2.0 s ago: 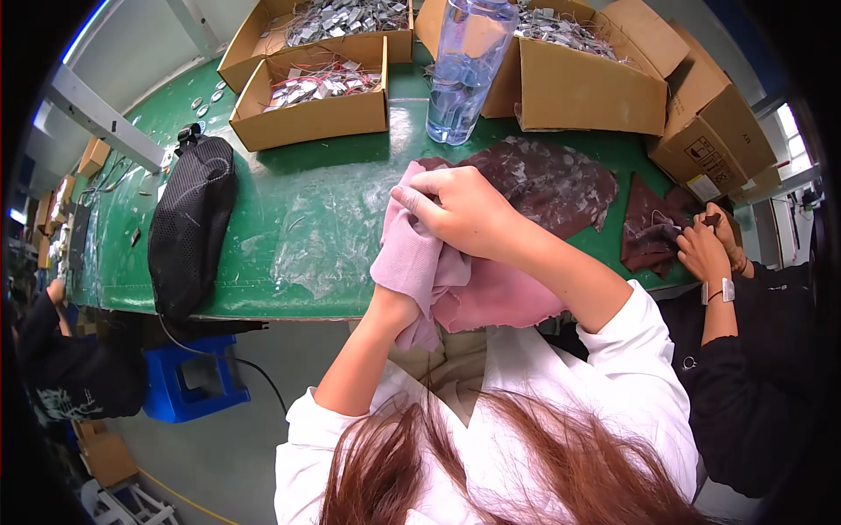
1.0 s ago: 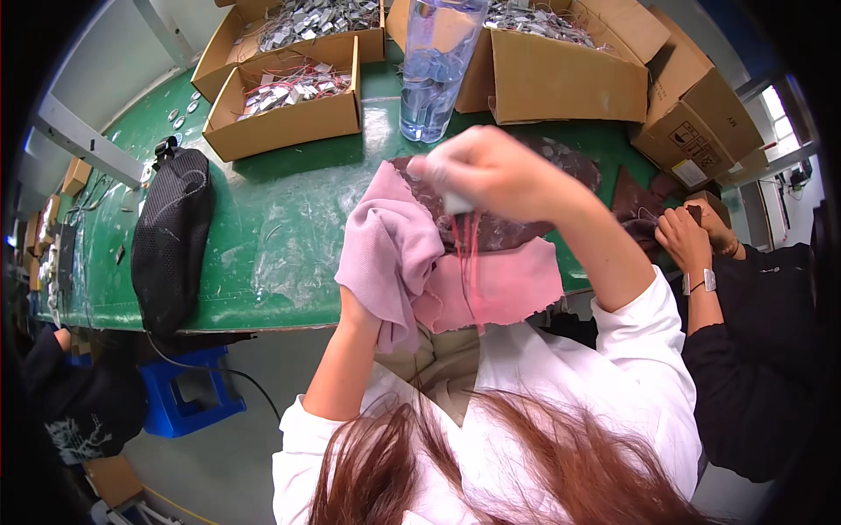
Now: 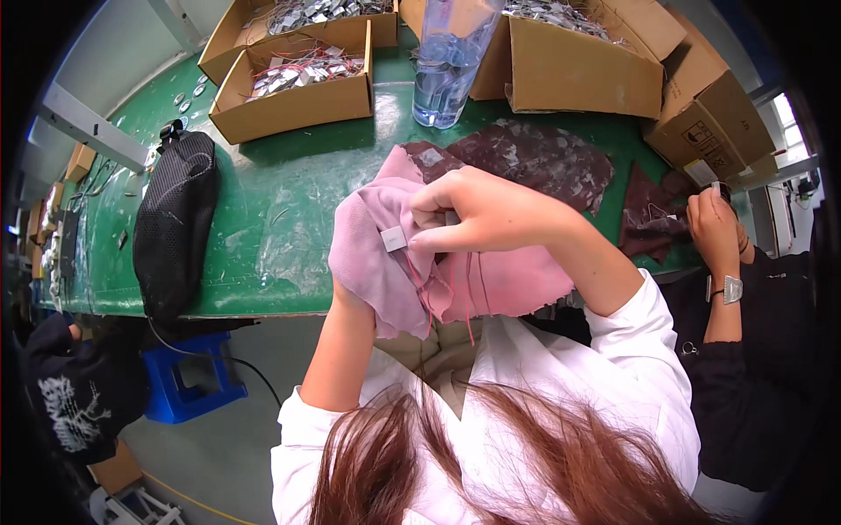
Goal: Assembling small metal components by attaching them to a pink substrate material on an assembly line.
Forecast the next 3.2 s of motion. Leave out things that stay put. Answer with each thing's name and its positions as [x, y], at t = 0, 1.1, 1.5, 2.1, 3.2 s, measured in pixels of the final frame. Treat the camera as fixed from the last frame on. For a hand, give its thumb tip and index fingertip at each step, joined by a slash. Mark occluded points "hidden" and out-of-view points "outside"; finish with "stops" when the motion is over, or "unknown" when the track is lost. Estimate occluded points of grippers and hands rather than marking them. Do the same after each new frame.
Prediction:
lilac wiping cloth: [381, 255] [366, 250] [396, 245] [400, 246] [388, 250]
bunch of small metal components with red and black wires: [405, 244] [398, 218] [439, 234] [450, 237] [431, 219]
left hand: [404, 205]/[426, 207] [413, 207]/[406, 170] [407, 207]/[408, 201] [409, 210]/[416, 209] [392, 199]/[397, 190]
right hand: [420, 247]/[452, 231] [407, 236]/[426, 231] [435, 238]/[444, 223] [445, 242]/[448, 229] [446, 235]/[458, 219]

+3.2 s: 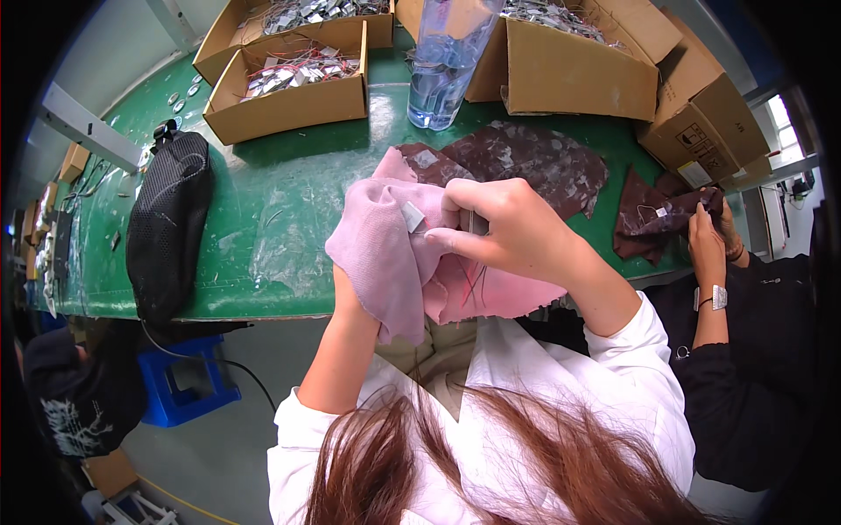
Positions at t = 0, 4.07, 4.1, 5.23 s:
bunch of small metal components with red and black wires: [427, 220] [439, 149] [451, 137] [469, 148]
left hand: [388, 201]/[392, 192] [413, 209]/[407, 186] [410, 211]/[408, 189] [412, 221]/[417, 207]
right hand: [442, 237]/[454, 221] [413, 87]/[437, 101] [423, 69]/[447, 87] [427, 74]/[453, 92]

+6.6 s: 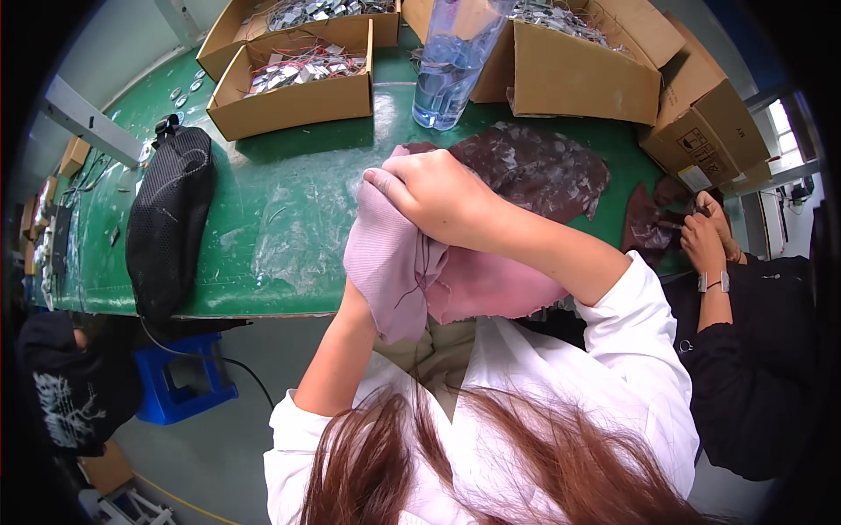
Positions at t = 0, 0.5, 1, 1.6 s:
lilac wiping cloth: [390, 260] [396, 249] [393, 257] [408, 237]
bunch of small metal components with red and black wires: [423, 244] [512, 84] [415, 210] hidden
left hand: [378, 175]/[423, 176] [432, 235]/[418, 206] [424, 186]/[438, 199] [448, 201]/[431, 169]
right hand: [376, 179]/[394, 188] [487, 27]/[490, 61] [380, 174]/[398, 195] [385, 169]/[400, 177]

